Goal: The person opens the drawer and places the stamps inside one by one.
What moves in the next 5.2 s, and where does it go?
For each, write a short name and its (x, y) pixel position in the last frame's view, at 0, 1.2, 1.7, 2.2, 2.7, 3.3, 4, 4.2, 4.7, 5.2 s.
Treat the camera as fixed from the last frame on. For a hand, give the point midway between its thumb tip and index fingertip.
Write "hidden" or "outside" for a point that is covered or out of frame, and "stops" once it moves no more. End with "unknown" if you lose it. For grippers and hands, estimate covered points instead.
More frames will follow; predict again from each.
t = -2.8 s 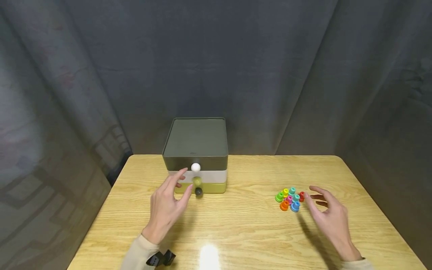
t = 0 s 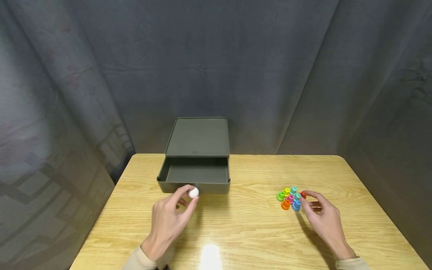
blue stamp: (296, 205) (296, 205) (296, 205) (296, 205) (296, 205) (297, 204) (297, 199) (296, 197) (292, 192) (287, 187)
left hand: (196, 196) (165, 173) stops
right hand: (307, 197) (307, 197) (305, 199) (302, 203) (302, 204) (303, 205) (302, 198) (301, 196) (297, 191) (292, 187)

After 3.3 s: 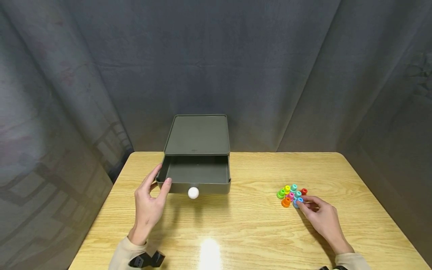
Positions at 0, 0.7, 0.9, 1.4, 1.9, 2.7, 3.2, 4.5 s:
blue stamp: (298, 202) (298, 197) (297, 195) (293, 190) (288, 186) (282, 180) (271, 171) (223, 159)
right hand: (303, 202) (303, 196) (302, 194) (297, 189) (293, 185) (288, 178) (276, 171) (224, 159)

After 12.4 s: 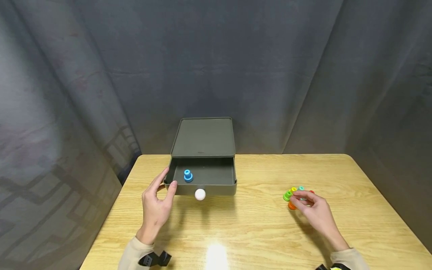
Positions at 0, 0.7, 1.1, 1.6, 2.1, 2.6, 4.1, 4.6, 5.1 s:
orange stamp: (292, 205) (292, 205) (292, 204) (293, 204) (294, 203) (295, 198) (280, 182) (271, 176) (260, 171)
right hand: (295, 197) (297, 201) (296, 204) (297, 204) (299, 203) (300, 198) (285, 182) (276, 176) (265, 170)

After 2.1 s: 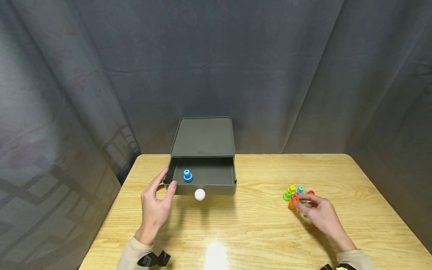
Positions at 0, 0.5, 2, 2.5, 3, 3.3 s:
orange stamp: (294, 203) (295, 198) (280, 182) (271, 176) (260, 171) (252, 166)
right hand: (299, 202) (300, 198) (285, 182) (276, 176) (265, 170) (256, 166)

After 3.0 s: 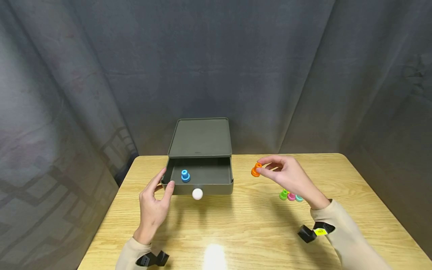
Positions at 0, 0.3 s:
orange stamp: (257, 170) (248, 165)
right hand: (261, 169) (253, 165)

